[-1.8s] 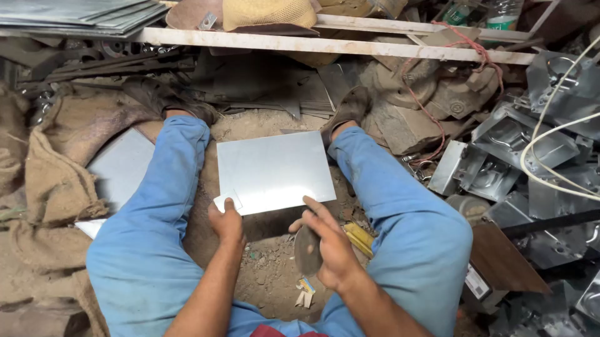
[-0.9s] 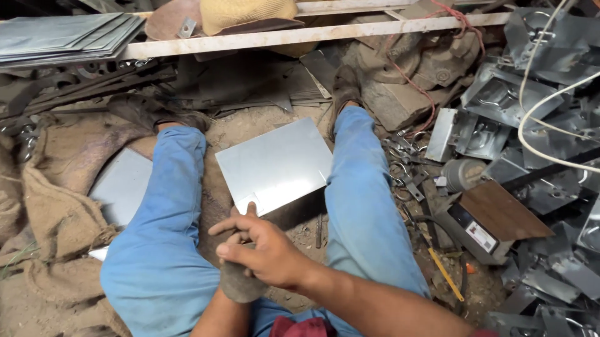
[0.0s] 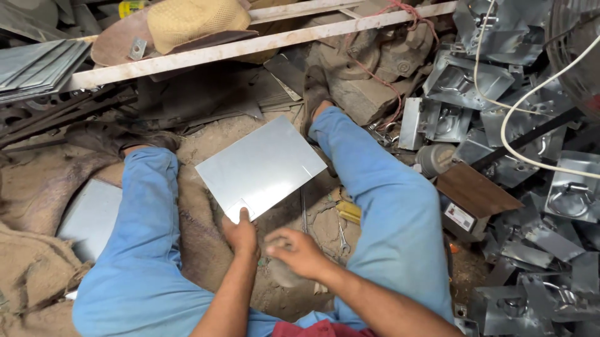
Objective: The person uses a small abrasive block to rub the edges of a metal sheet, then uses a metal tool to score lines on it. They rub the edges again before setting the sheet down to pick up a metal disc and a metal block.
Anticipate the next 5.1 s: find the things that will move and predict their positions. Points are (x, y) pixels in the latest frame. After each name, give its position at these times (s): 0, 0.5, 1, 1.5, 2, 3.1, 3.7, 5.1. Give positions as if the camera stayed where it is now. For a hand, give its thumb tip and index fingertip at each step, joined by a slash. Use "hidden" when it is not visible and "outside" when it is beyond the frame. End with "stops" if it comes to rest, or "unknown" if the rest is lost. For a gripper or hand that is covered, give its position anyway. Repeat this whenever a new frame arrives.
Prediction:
rectangular shiny metal sheet: (262, 168) (256, 165) (261, 164) (261, 156) (263, 157) (266, 166) (254, 168) (254, 171)
dark round metal disc: (286, 270) hidden hidden hidden (318, 226) (302, 235) stops
left hand: (244, 206)/(237, 202) (247, 211)/(209, 196) (251, 217)/(227, 198) (251, 211)/(230, 191) (248, 211)/(232, 190) (247, 213)/(225, 195) (219, 207)/(208, 204) (220, 204)/(210, 202)
right hand: (270, 252)/(268, 242) (309, 263)/(303, 245) (295, 267)/(286, 248) (292, 266)/(285, 246) (305, 190)/(308, 185) (308, 209)/(309, 200) (381, 189)/(380, 179) (385, 186)/(379, 187)

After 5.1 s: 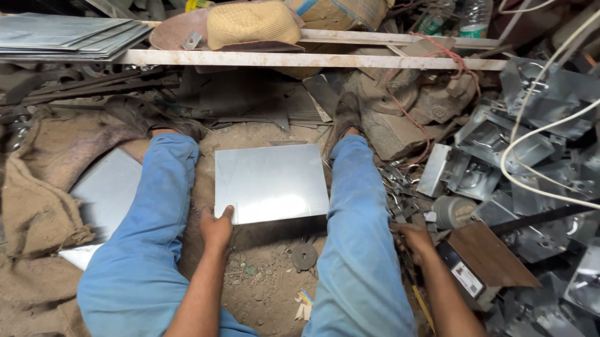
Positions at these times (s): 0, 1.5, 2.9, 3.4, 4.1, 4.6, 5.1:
flat metal tool with tan abrasive wrap: hidden (345, 258) (320, 266) (312, 250) (312, 248) (299, 247) (296, 244)
left hand: (231, 207)/(221, 203) (331, 271)/(332, 270) (296, 248)/(302, 252) (301, 245)/(304, 241) (307, 248)/(306, 246) (301, 248)/(304, 250) (298, 246)/(300, 244)
right hand: (397, 228)/(392, 228) (346, 275)/(352, 256) (324, 266)/(313, 250) (312, 257)/(312, 233) (312, 258)/(304, 241) (310, 252)/(305, 227) (304, 252)/(302, 230)

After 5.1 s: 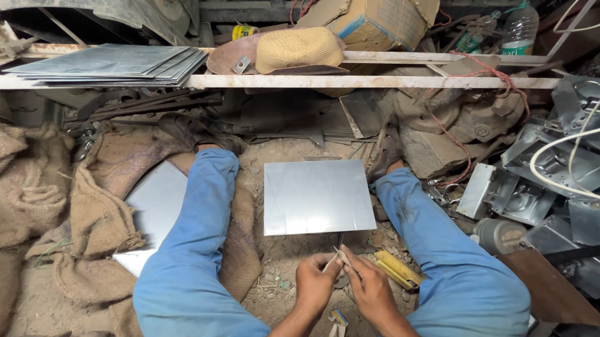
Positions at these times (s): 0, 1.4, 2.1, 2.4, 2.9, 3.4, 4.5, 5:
left hand: (340, 260)/(341, 258) (333, 262)/(338, 261) (340, 265)/(343, 254) (344, 263)/(345, 254) (333, 258)/(335, 259) (336, 257)/(337, 255) (334, 260)/(338, 254) (289, 241)/(273, 208)
right hand: (347, 267)/(344, 245) (332, 285)/(340, 242) (344, 266)/(341, 240) (349, 264)/(345, 245) (341, 277)/(341, 249) (344, 268)/(341, 252) (338, 270)/(349, 239) (339, 260)/(338, 261)

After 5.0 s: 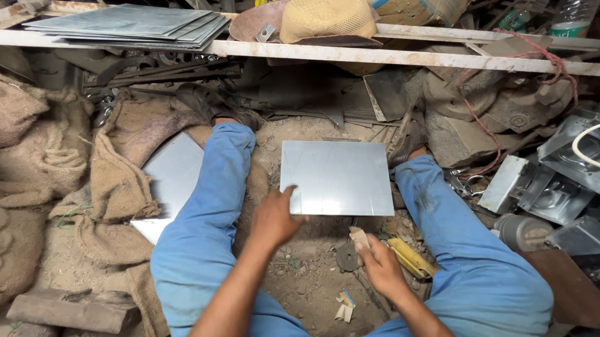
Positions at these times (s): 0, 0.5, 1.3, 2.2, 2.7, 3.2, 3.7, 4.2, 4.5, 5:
flat metal tool with tan abrasive wrap: (362, 242) (332, 206) (324, 196) stops
left hand: (308, 221)/(294, 187) (301, 211)/(292, 196) (315, 217)/(301, 194) (314, 222)/(294, 197) (315, 220)/(298, 196) (315, 220)/(299, 196) (314, 220)/(299, 195) (311, 201)/(296, 198) (311, 203)/(308, 216) (311, 202)/(308, 212)
right hand: (358, 245)/(356, 246) (330, 206)/(338, 211) (324, 196)/(332, 204) stops

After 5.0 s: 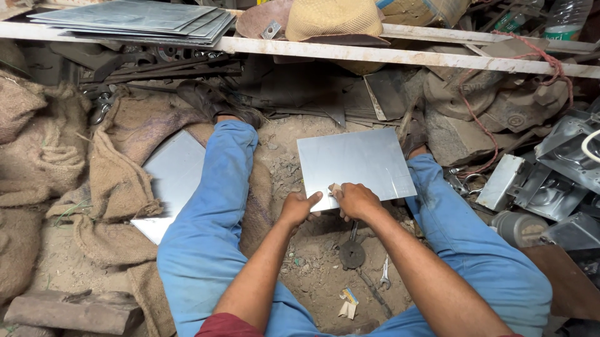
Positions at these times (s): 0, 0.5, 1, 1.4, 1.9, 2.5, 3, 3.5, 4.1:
flat metal tool with tan abrasive wrap: (337, 191) (335, 192) (332, 199) (338, 199) (333, 194) (342, 223) (342, 194) (333, 192) (337, 234)
right hand: (337, 192)/(341, 199) (336, 193)/(342, 197) (331, 198)/(339, 209) (340, 206)/(348, 213) (333, 194)/(341, 198) (342, 222)/(343, 222) (340, 194)/(347, 190) (331, 192)/(339, 191) (336, 228)/(344, 231)

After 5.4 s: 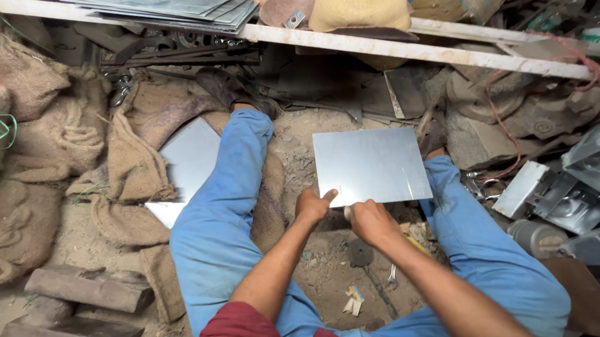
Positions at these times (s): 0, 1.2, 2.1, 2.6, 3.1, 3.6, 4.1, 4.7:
flat metal tool with tan abrasive wrap: (349, 213) (345, 202) (340, 182) (332, 182) (334, 183) (330, 171) stops
left hand: (334, 193)/(326, 202) (334, 194)/(322, 205) (327, 197)/(322, 204) (326, 194)/(324, 199) (327, 195)/(325, 201) (327, 196)/(323, 199) (328, 196)/(323, 199) (323, 216)/(319, 187)
right hand: (346, 212)/(355, 217) (350, 204)/(354, 211) (329, 186)/(328, 182) (321, 188)/(317, 184) (327, 189)/(321, 186) (329, 171)/(329, 168) stops

